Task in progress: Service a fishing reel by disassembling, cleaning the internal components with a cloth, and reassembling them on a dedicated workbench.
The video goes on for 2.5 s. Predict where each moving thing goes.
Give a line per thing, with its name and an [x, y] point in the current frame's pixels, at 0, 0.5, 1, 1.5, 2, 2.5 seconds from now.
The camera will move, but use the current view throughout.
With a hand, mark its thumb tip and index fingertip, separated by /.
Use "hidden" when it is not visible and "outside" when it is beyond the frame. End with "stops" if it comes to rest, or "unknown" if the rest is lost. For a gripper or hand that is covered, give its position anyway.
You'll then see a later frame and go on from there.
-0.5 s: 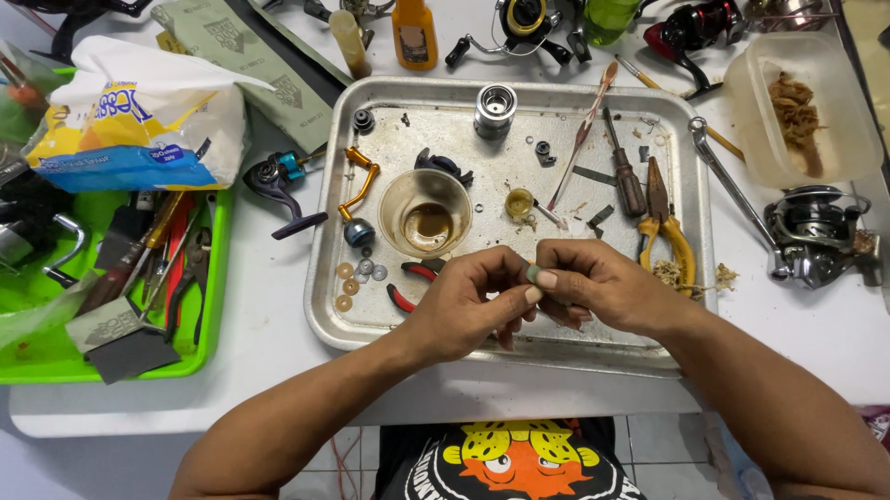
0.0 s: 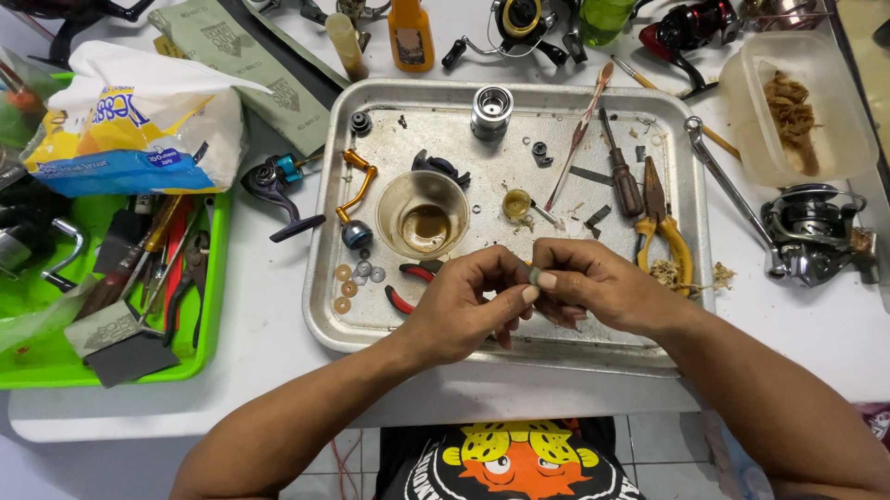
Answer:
small green-grey sandpaper piece: [534, 275] [539, 279] [538, 277] [551, 249] [535, 269] [539, 248]
right hand: [536, 278]/[527, 296] [538, 281]/[528, 294] [537, 279]/[528, 297] [549, 256]/[541, 268] [536, 282]/[527, 288] [537, 262]/[533, 283]

